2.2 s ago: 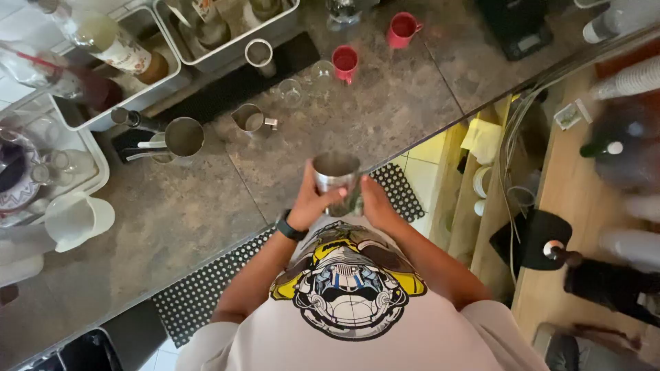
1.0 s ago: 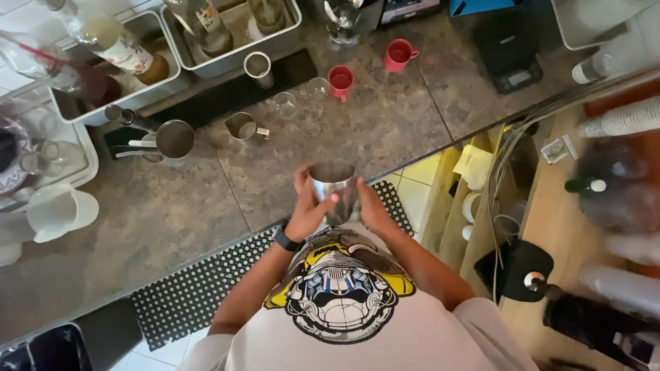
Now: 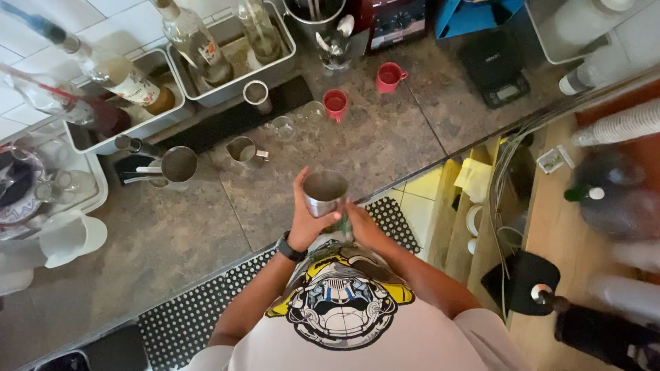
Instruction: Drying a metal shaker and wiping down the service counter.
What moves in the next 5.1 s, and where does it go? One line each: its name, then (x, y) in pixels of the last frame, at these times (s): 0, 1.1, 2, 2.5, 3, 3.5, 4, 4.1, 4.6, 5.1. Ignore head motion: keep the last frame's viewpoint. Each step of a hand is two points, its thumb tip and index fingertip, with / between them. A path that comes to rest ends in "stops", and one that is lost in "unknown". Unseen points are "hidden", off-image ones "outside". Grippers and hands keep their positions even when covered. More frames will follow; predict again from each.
steel shaker tin: (326, 195) (326, 194) (333, 197) (308, 188) (309, 190) (324, 200) (329, 202) (316, 204) (298, 199) (248, 211)
green checked cloth: (344, 225) (344, 214) (355, 220) (354, 201) (335, 204) (352, 206) (346, 210) (334, 217) (315, 216) (274, 218)
left hand: (345, 215)/(308, 168) (340, 205)/(314, 172) (352, 215)/(318, 174) (331, 204)/(291, 166) (318, 193)/(290, 164) (337, 215)/(319, 176) (344, 222)/(321, 184) (334, 213)/(308, 172) (290, 203)/(279, 178) (264, 231)/(225, 184)
right hand: (350, 202)/(334, 221) (331, 194)/(332, 182) (357, 185)/(345, 187) (354, 189)/(349, 197) (331, 205)/(330, 177) (345, 199)/(342, 169) (340, 194)/(337, 177) (335, 219)/(339, 176) (305, 192)/(311, 172) (255, 215)/(277, 179)

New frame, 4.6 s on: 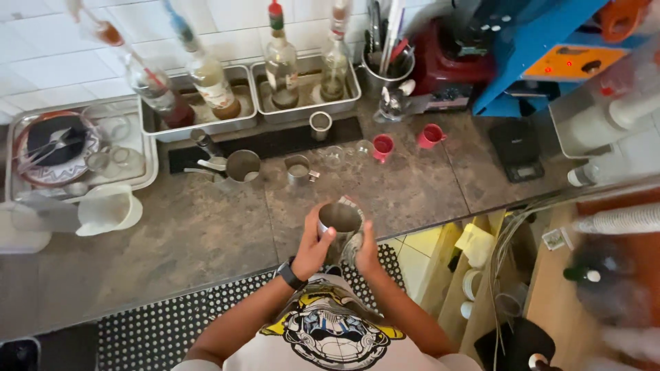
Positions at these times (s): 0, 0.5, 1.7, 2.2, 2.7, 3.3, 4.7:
steel shaker tin: (339, 225) (293, 226) (250, 231) (247, 241) (251, 246) (306, 250) (344, 245)
green checked cloth: (353, 243) (313, 238) (316, 260) (278, 260) (275, 269) (321, 290) (362, 269)
left hand: (333, 226)/(325, 202) (311, 246)/(278, 198) (264, 248)/(248, 206) (258, 246)/(244, 220) (262, 255)/(243, 228) (308, 270)/(292, 229) (347, 265)/(335, 223)
right hand: (352, 218)/(353, 203) (300, 231)/(320, 204) (292, 244)/(320, 247) (260, 270)/(267, 247) (258, 274)/(277, 242) (329, 259)/(323, 272) (381, 241)/(361, 234)

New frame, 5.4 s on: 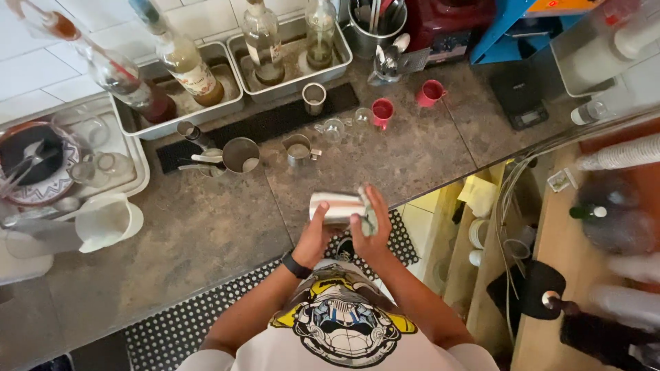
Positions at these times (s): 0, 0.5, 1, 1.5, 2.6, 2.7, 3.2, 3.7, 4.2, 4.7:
steel shaker tin: (336, 208) (329, 204) (320, 203) (312, 202) (306, 213) (305, 216) (283, 217) (279, 215) (266, 200) (265, 197)
green checked cloth: (367, 212) (359, 214) (354, 217) (345, 215) (332, 228) (332, 229) (299, 235) (323, 232) (336, 230) (324, 236)
left hand: (335, 188)/(328, 198) (318, 193)/(315, 188) (299, 192)/(316, 191) (290, 196)/(309, 196) (325, 227)/(299, 199) (321, 231)/(295, 202) (290, 226)/(268, 202) (289, 227)/(262, 195) (278, 213)/(248, 191) (275, 219)/(233, 196)
right hand: (351, 212)/(367, 187) (342, 221)/(366, 185) (336, 220)/(344, 188) (336, 229)/(336, 200) (315, 263)/(327, 201) (310, 258)/(317, 194) (294, 230)/(304, 191) (306, 226)/(322, 216) (335, 248)/(355, 223) (343, 251)/(329, 228)

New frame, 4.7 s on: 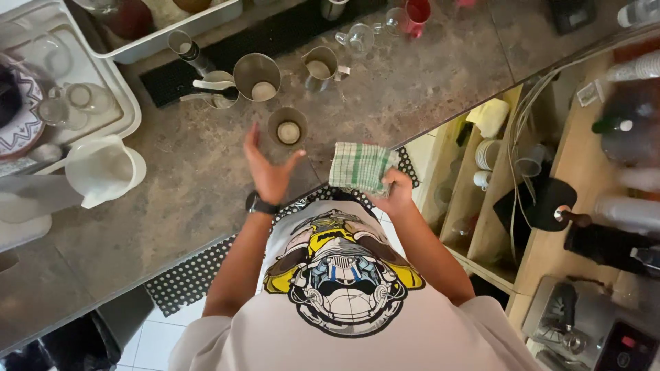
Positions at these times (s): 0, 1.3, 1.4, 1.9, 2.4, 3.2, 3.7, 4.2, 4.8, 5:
steel shaker tin: (288, 127) (288, 127) (288, 127) (288, 127) (288, 127) (288, 127) (288, 127) (288, 127) (354, 127) (356, 138)
green checked cloth: (363, 167) (353, 185) (352, 182) (374, 159) (407, 152) (407, 160) (394, 149) (427, 123) (394, 131) (392, 118)
left hand: (305, 151)/(255, 126) (345, 175)/(346, 166) (349, 171)/(346, 160) (366, 174)/(357, 154) (399, 153)/(400, 131) (427, 134)/(426, 115) (404, 122)/(392, 102) (314, 136)/(255, 121) (354, 128)/(350, 118) (357, 139)/(349, 131)
right hand: (385, 182)/(369, 158) (352, 196)/(348, 156) (358, 202)/(354, 179) (364, 186)/(368, 164) (409, 160)/(408, 145) (403, 125)/(376, 142) (402, 148)/(394, 142) (430, 109)/(416, 106) (389, 145)/(391, 109) (388, 132)/(385, 109)

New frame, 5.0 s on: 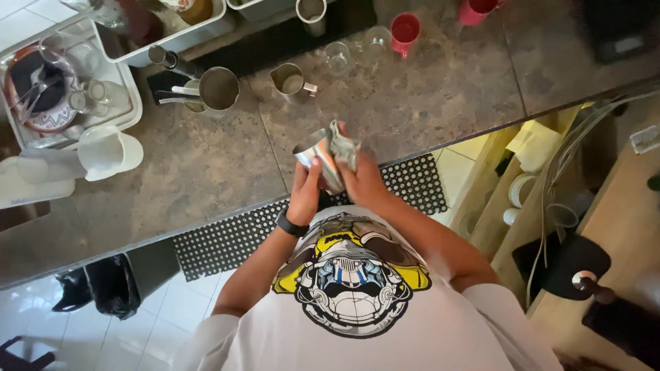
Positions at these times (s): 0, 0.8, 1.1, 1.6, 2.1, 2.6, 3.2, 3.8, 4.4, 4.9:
steel shaker tin: (319, 161) (334, 157) (350, 156) (363, 164) (366, 165) (380, 196) (339, 157) (306, 169) (255, 170) (248, 169)
green checked cloth: (345, 149) (368, 160) (386, 163) (401, 169) (396, 160) (368, 180) (373, 170) (335, 195) (288, 183) (267, 198)
left hand: (315, 164)/(314, 153) (348, 152)/(311, 132) (368, 165)/(338, 126) (334, 155)/(340, 128) (383, 204)/(346, 124) (382, 206)/(378, 154) (355, 177)/(338, 142) (298, 206)/(278, 154) (264, 196)/(240, 145) (248, 169)/(263, 159)
right hand: (337, 164)/(342, 139) (362, 182)/(363, 164) (370, 149)/(381, 146) (392, 163)/(396, 151) (395, 162)/(374, 160) (415, 150)/(393, 151) (365, 172)/(366, 174) (335, 164)/(334, 161) (288, 148)/(281, 154) (261, 211)/(255, 174)

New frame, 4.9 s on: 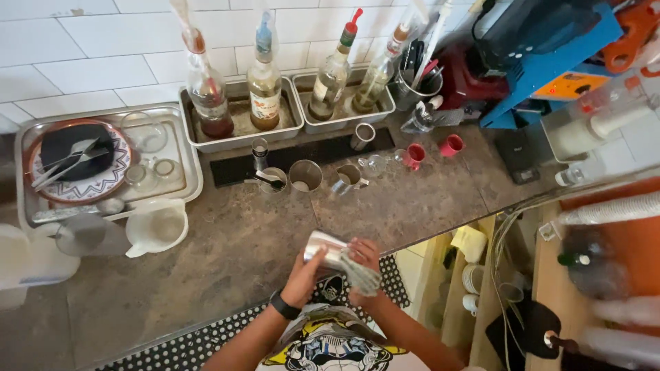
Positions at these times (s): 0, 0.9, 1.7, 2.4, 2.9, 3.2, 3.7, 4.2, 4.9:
steel shaker tin: (329, 250) (341, 254) (336, 250) (349, 260) (350, 261) (345, 261) (358, 261) (376, 252) (403, 245)
green checked cloth: (360, 273) (370, 260) (370, 257) (374, 260) (374, 260) (369, 272) (373, 274) (397, 263) (423, 255)
left hand: (321, 252)/(322, 246) (355, 272)/(331, 232) (347, 268)/(322, 225) (359, 276)/(345, 240) (364, 282)/(337, 244) (340, 252)/(343, 234) (347, 245)/(345, 232) (410, 275)/(362, 229) (406, 243)/(391, 217)
right hand: (354, 287)/(347, 252) (359, 268)/(367, 239) (364, 266)/(354, 243) (376, 266)/(353, 255) (374, 265)/(352, 255) (377, 267)/(355, 262) (357, 279)/(356, 264) (359, 264)/(386, 253) (414, 238)/(403, 247)

